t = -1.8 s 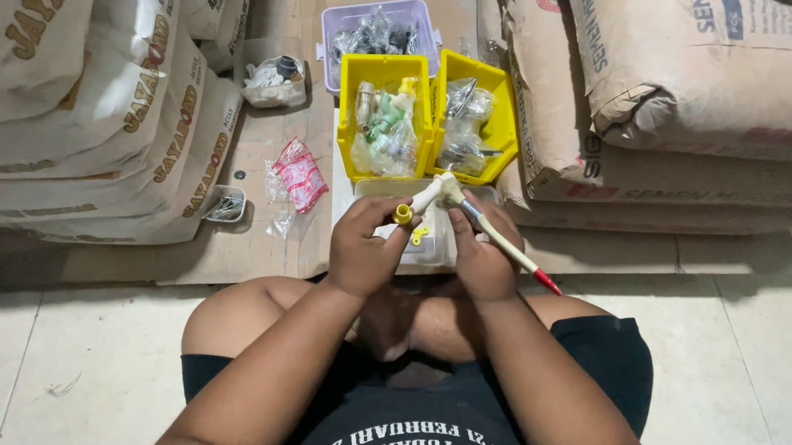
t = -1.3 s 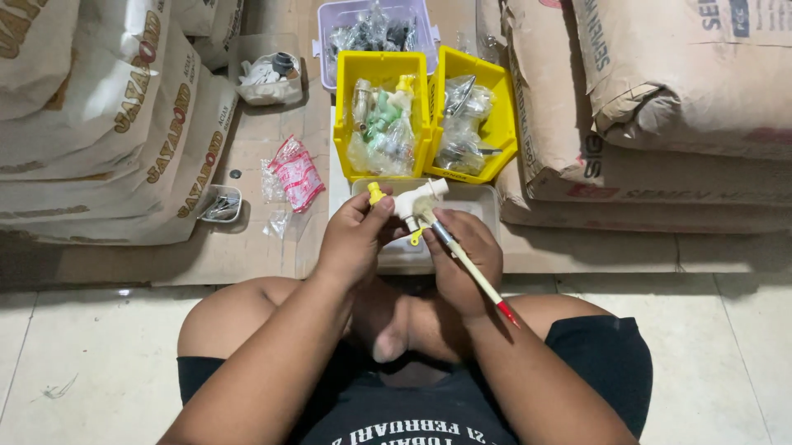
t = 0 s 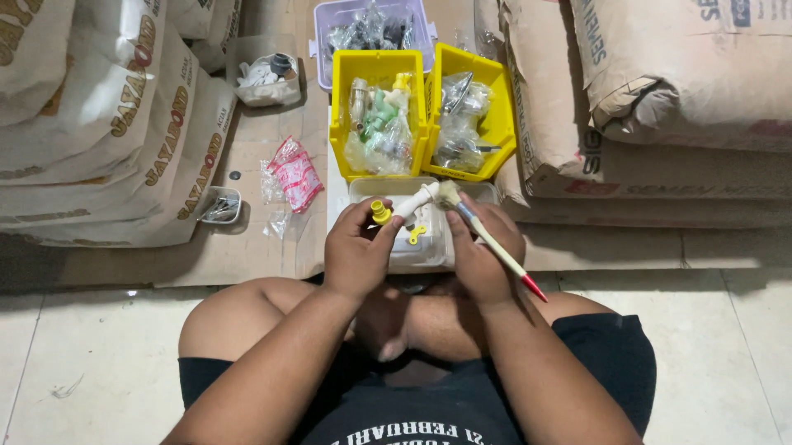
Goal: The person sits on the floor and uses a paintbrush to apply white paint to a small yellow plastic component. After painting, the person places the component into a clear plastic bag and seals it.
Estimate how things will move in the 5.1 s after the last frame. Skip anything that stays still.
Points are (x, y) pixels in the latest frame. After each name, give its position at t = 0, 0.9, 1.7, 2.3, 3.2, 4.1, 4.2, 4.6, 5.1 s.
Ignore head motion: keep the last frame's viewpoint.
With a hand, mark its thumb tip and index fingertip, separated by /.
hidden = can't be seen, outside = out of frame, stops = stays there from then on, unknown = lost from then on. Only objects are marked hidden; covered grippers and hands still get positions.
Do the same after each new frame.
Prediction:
paintbrush with red-tipped cream handle: (493, 244) (484, 246) (475, 251) (475, 258) (481, 232) (477, 238) (479, 244) (471, 250) (486, 243)
left hand: (396, 218)/(386, 203) (398, 221)/(389, 206) (411, 234)/(410, 188) (416, 214)/(407, 192) (431, 214)/(416, 168) (418, 206)/(418, 177) (418, 203)/(422, 175) stops
right hand: (448, 212)/(461, 193) (444, 218)/(452, 200) (437, 222)/(446, 202) (438, 225)/(445, 209) (440, 207)/(447, 187) (452, 209)/(452, 194) (451, 216)/(452, 197) (432, 224)/(446, 200) (447, 219)/(456, 198)

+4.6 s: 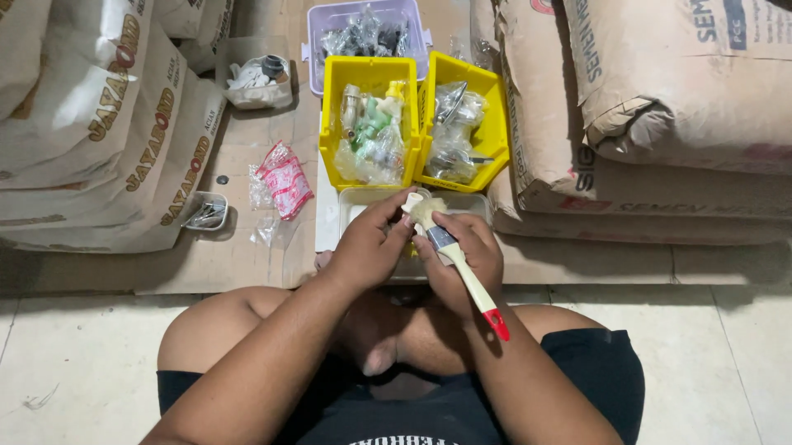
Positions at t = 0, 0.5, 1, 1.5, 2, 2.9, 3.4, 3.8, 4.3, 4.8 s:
white plastic faucet with yellow nozzle: (411, 206) (413, 211) (414, 219) (405, 224) (409, 224) (414, 233) (412, 233) (410, 230) (411, 226) (413, 221)
paintbrush with red-tipped cream handle: (462, 266) (476, 260) (479, 252) (480, 260) (476, 263) (481, 262) (470, 277) (469, 266) (484, 262) (470, 274)
left hand: (409, 216)/(415, 185) (412, 221)/(417, 187) (417, 231)/(416, 202) (404, 221)/(409, 190) (408, 220)/(406, 206) (408, 218)/(411, 212) (399, 215)/(416, 212) (406, 212)/(421, 203) (422, 234)/(419, 192) (410, 218)/(415, 204)
right hand: (422, 238)/(436, 214) (437, 234)/(446, 213) (439, 225)/(448, 207) (437, 233)/(447, 212) (433, 236)/(442, 217) (441, 237)/(448, 218) (425, 251)/(434, 232) (428, 241)/(435, 223) (443, 236)/(447, 220) (426, 250)/(437, 229)

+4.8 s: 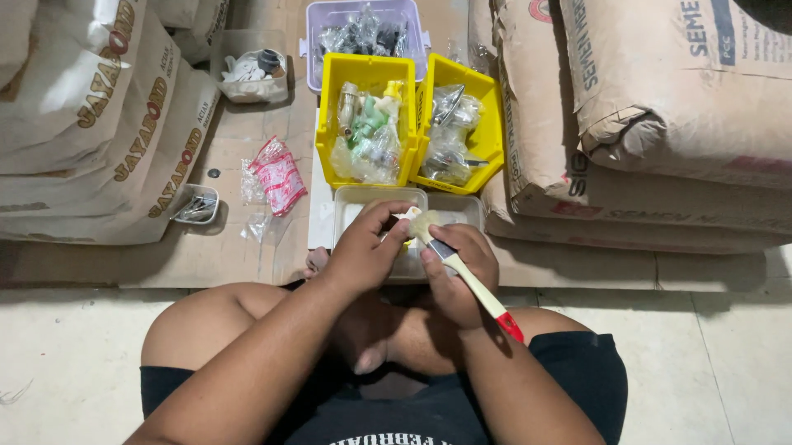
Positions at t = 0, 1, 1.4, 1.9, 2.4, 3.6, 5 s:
left hand: (407, 217)/(412, 203) (398, 217)/(404, 210) (401, 219)/(396, 213) (399, 210)/(409, 198) (412, 237)/(404, 210) (412, 233)/(411, 201) (408, 229)/(414, 198)

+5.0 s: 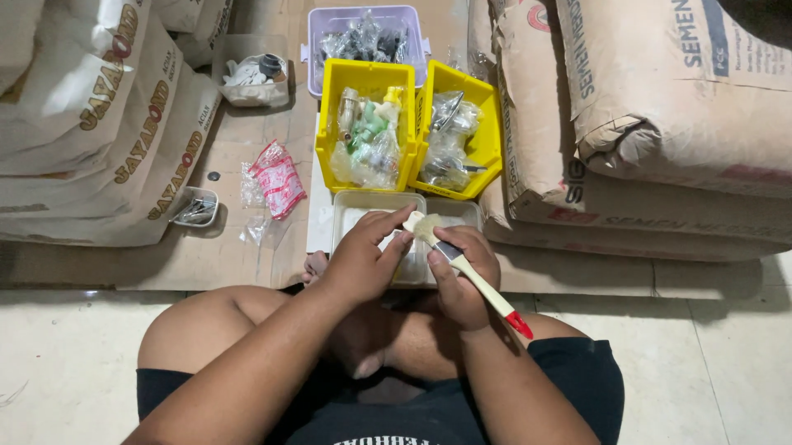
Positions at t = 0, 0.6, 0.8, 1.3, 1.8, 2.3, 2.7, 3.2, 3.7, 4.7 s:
left hand: (408, 235)/(414, 205) (395, 224)/(401, 198) (408, 242)/(404, 215) (400, 228)/(404, 195) (403, 240)/(399, 214) (402, 234)/(405, 206) (400, 233)/(398, 203) (405, 240)/(398, 215) (395, 233)/(399, 200) (401, 238)/(397, 213)

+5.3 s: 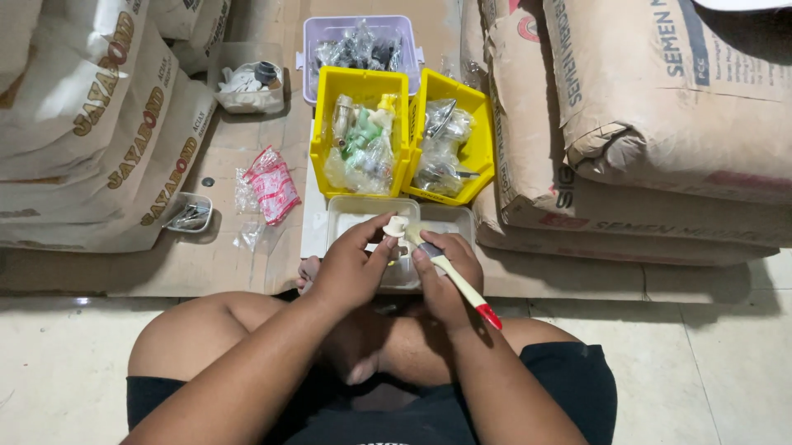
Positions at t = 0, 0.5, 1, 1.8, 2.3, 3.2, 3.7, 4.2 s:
paintbrush with red-tipped cream handle: (453, 274) (464, 281) (462, 278) (463, 280) (459, 269) (466, 282) (457, 269) (477, 276)
left hand: (391, 233)/(390, 210) (390, 235)/(395, 208) (397, 243)/(397, 226) (398, 241)/(399, 212) (401, 239)/(405, 208) (390, 220)/(394, 207) (402, 232)/(394, 218) (397, 226)/(399, 207)
right hand: (416, 249)/(423, 234) (423, 250)/(429, 234) (425, 252)/(426, 239) (425, 252)/(431, 237) (421, 243)/(429, 229) (424, 256)/(431, 236) (414, 246)/(422, 229) (435, 250)/(442, 231)

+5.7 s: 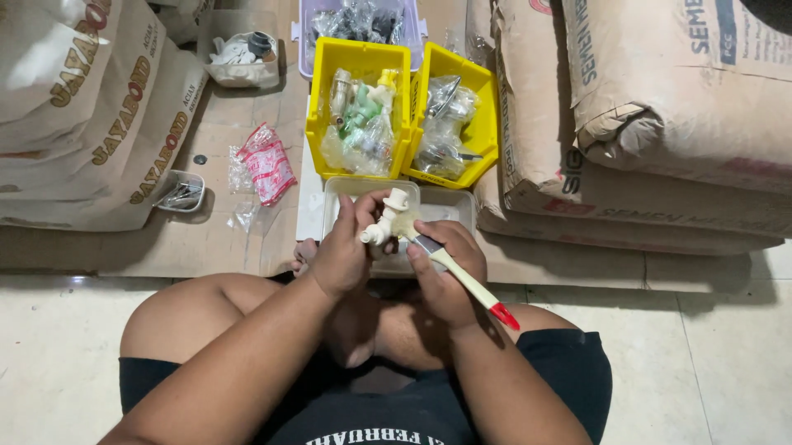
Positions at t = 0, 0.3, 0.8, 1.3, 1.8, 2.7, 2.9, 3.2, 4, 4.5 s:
white plastic faucet with yellow nozzle: (389, 219) (392, 210) (398, 213) (396, 216) (402, 213) (393, 202) (391, 202) (394, 206) stops
paintbrush with red-tipped cream handle: (455, 269) (460, 266) (457, 265) (464, 266) (473, 262) (462, 264) (465, 272) (472, 268) (442, 274) (464, 260)
left hand: (344, 194)/(394, 193) (389, 205)/(383, 207) (402, 220)/(390, 201) (408, 232)/(400, 205) (403, 221)/(407, 203) (384, 209)/(382, 190) (380, 205)/(381, 186) (381, 208)/(393, 195) (391, 198)/(401, 196) (381, 208)/(397, 198)
right hand: (410, 244)/(418, 225) (418, 241)/(427, 222) (413, 239)/(421, 222) (419, 239)/(427, 221) (431, 233)/(436, 219) (423, 235)/(431, 219) (422, 243)/(432, 224) (430, 241)/(440, 223) (397, 256)/(404, 231) (429, 233)/(436, 214)

